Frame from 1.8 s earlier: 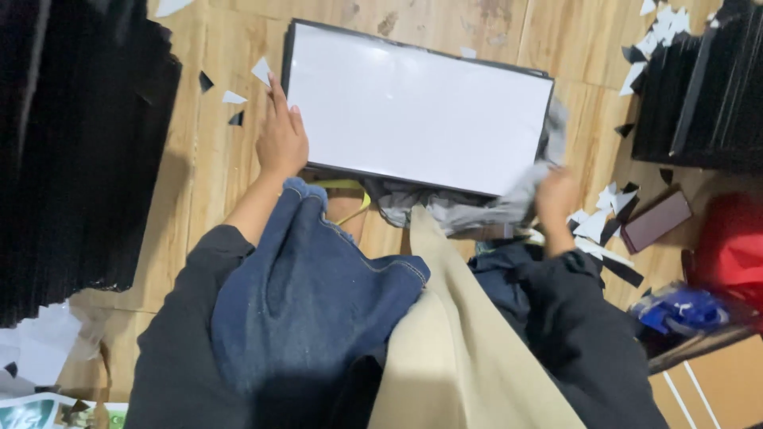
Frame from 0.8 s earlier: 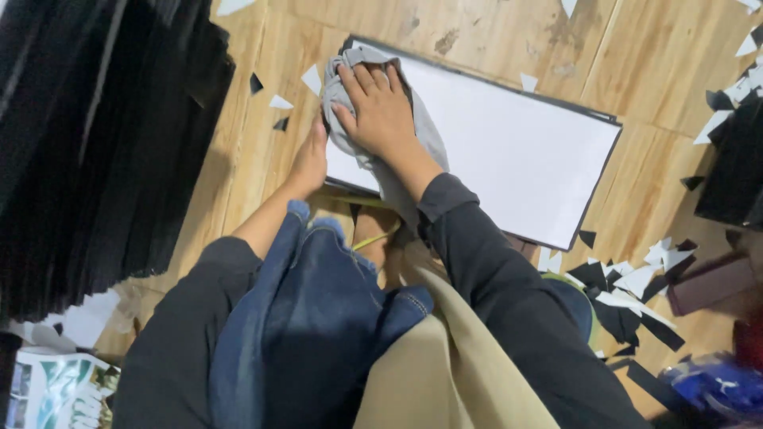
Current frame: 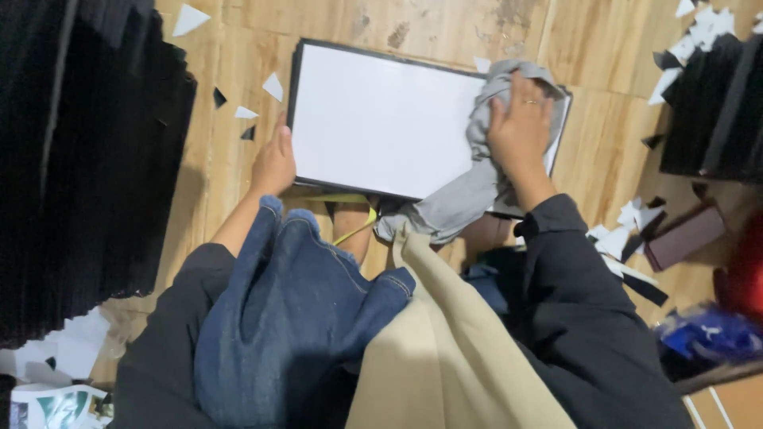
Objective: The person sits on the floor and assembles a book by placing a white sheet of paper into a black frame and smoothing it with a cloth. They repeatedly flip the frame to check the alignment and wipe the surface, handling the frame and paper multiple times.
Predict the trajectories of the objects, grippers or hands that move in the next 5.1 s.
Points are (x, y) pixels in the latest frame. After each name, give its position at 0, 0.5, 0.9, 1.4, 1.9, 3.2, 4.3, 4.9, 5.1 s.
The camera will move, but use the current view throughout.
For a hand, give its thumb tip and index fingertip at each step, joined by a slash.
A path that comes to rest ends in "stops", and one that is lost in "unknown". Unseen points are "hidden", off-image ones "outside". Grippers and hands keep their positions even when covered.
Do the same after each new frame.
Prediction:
grey cloth: (477, 173) (536, 216) (465, 234) stops
brown cardboard cover with black border: hidden outside outside outside (428, 119) (421, 125) (419, 133) (415, 149) (425, 141)
stack of white-lined black covers: (417, 125) (417, 125) (417, 125) (417, 125) (417, 125) (417, 125) (437, 62) (433, 111) (440, 99)
left hand: (284, 129)/(284, 113) (282, 120)/(286, 122) (283, 124)/(287, 142) (291, 127)/(274, 98) (273, 82)/(279, 85) (295, 98)/(286, 91) (290, 67)/(291, 70) (283, 137)/(269, 106) (279, 131)/(268, 88)
right hand: (496, 101)/(517, 72) (598, 182)/(628, 183) outside outside (531, 167)/(535, 140) (542, 162)/(557, 157) (543, 159)/(560, 157) (591, 189)/(595, 175) (614, 201)/(604, 181)

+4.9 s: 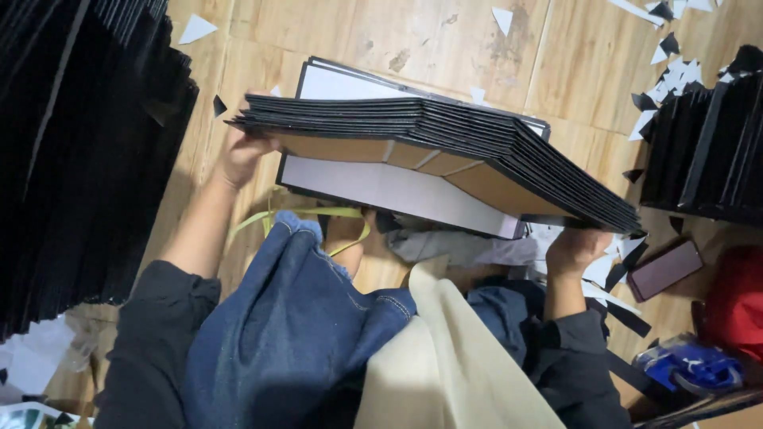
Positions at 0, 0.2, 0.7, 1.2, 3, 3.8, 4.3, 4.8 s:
grey cloth: (453, 248) (453, 248) (453, 248) (453, 248) (453, 248) (535, 242) (488, 241) (470, 228)
brown cardboard cover with black border: (417, 158) (427, 152) (431, 153) (439, 135) (417, 138) (411, 146) stops
stack of white-lined black covers: (435, 123) (442, 113) (443, 122) (467, 59) hidden hidden hidden hidden
left hand: (285, 139)/(273, 107) (281, 134)/(272, 91) (237, 118)/(270, 82) (268, 27)/(278, 69) outside (350, 132)/(321, 86) (272, 123)/(267, 121) (275, 123)/(277, 113)
right hand: (584, 207)/(587, 194) (605, 220)/(595, 201) (616, 211)/(611, 189) (616, 171)/(607, 147) (531, 167)/(561, 154) (574, 219)/(575, 223) (525, 179)/(533, 171) (531, 167)/(539, 160)

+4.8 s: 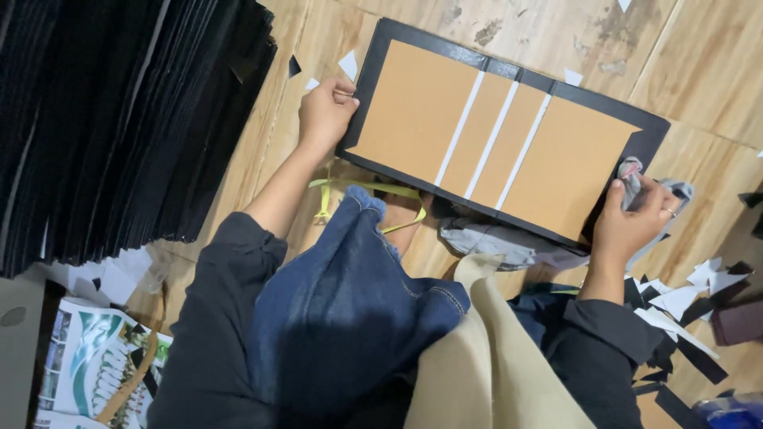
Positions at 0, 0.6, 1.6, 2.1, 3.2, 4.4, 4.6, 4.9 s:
grey cloth: (548, 247) (553, 249) (654, 229) (669, 214) (661, 221) (631, 214) (642, 205) (645, 202)
left hand: (351, 102)/(355, 92) (356, 83)/(361, 79) (389, 117)/(356, 65) (392, 119)/(358, 70) (388, 119)/(358, 72) (393, 125)/(358, 77) (390, 119)/(359, 76) (387, 116)/(357, 76)
right hand: (623, 185)/(636, 178) (628, 184)/(646, 180) (754, 223)/outside (629, 134)/(657, 110) (614, 131)/(636, 108) (658, 196)/(679, 190) (643, 200)/(684, 197) (626, 200)/(675, 191)

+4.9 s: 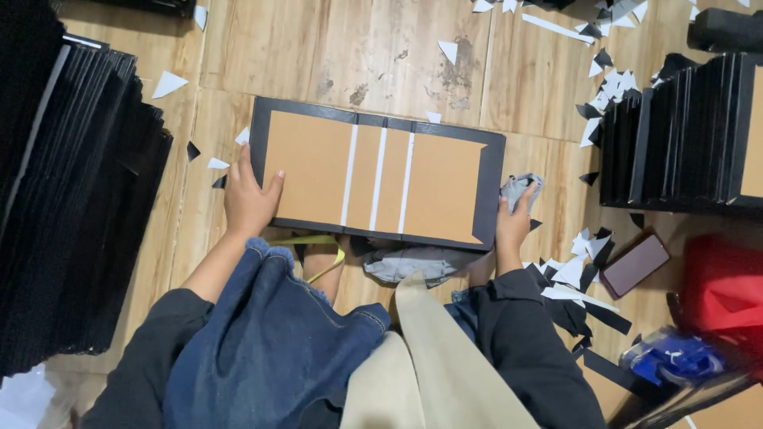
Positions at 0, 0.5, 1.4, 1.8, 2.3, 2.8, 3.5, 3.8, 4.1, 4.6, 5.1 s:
left hand: (281, 173)/(245, 144) (279, 171)/(245, 144) (278, 170)/(246, 144) (280, 171)/(246, 144) (279, 172)/(247, 145) (249, 162)/(237, 154) (330, 200)/(325, 154) stops
right hand: (504, 199)/(535, 183) (503, 199)/(537, 190) (503, 198)/(536, 190) (504, 199)/(536, 190) (505, 198)/(537, 189) (513, 200)/(548, 196) (514, 176)/(473, 196) (457, 177)/(442, 206) (416, 192)/(399, 215) (422, 187)/(405, 219) (466, 199)/(427, 221)

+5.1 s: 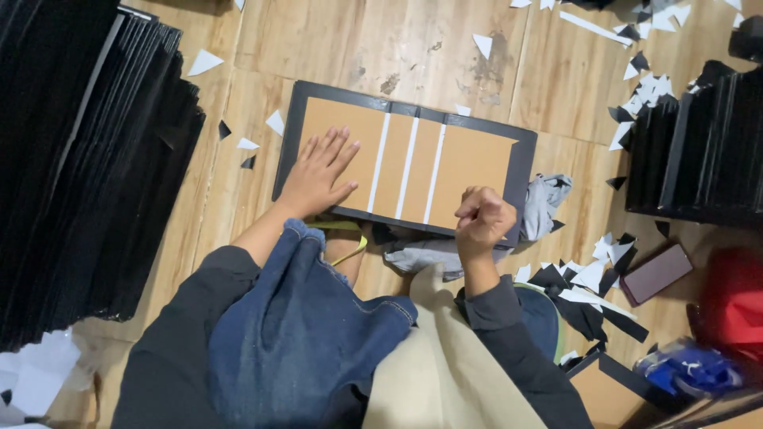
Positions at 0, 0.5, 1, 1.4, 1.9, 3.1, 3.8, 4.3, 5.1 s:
brown cardboard cover with black border: (405, 167) (405, 167) (405, 167) (405, 167) (405, 167) (405, 167) (405, 167) (408, 168) (469, 177)
left hand: (358, 185)/(360, 145) (359, 184)/(361, 145) (358, 186)/(362, 147) (359, 186)/(361, 145) (360, 185)/(362, 146) (352, 179)/(354, 143) (323, 163)/(317, 125) (306, 145)/(294, 132) (442, 215)/(416, 140)
right hand: (502, 198)/(457, 217) (469, 185)/(444, 212) (452, 185)/(438, 211) (465, 180)/(474, 163) (463, 185)/(503, 156) (406, 193)/(414, 164) (441, 183)/(454, 157) (507, 172)/(533, 177) (517, 185)/(526, 184)

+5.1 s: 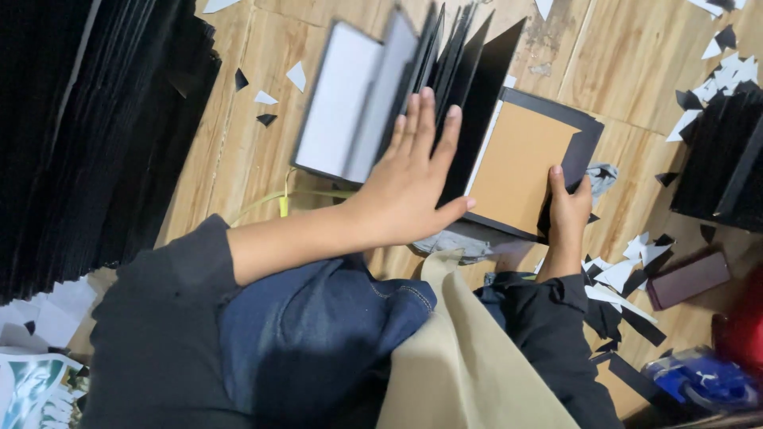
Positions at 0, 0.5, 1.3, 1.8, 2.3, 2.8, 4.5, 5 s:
brown cardboard cover with black border: (507, 155) (519, 159) (494, 148) (497, 147) (689, 137) (631, 136) (614, 149) (614, 149)
stack of white-lined black covers: (399, 107) (408, 118) (382, 113) (378, 112) (442, 131) (441, 129) hidden outside
left hand: (474, 199)/(456, 109) (481, 212)/(489, 128) (307, 89)/(307, 103) (326, 101)/(304, 100) (326, 105)/(302, 95) (346, 95)/(329, 87) unknown
right hand: (557, 168)/(566, 167) (557, 167)/(566, 170) (526, 154)/(541, 149) (475, 188)/(497, 147) (666, 195)/outside (626, 167)/(679, 160) (491, 191)/(503, 199) (554, 125)/(558, 123)

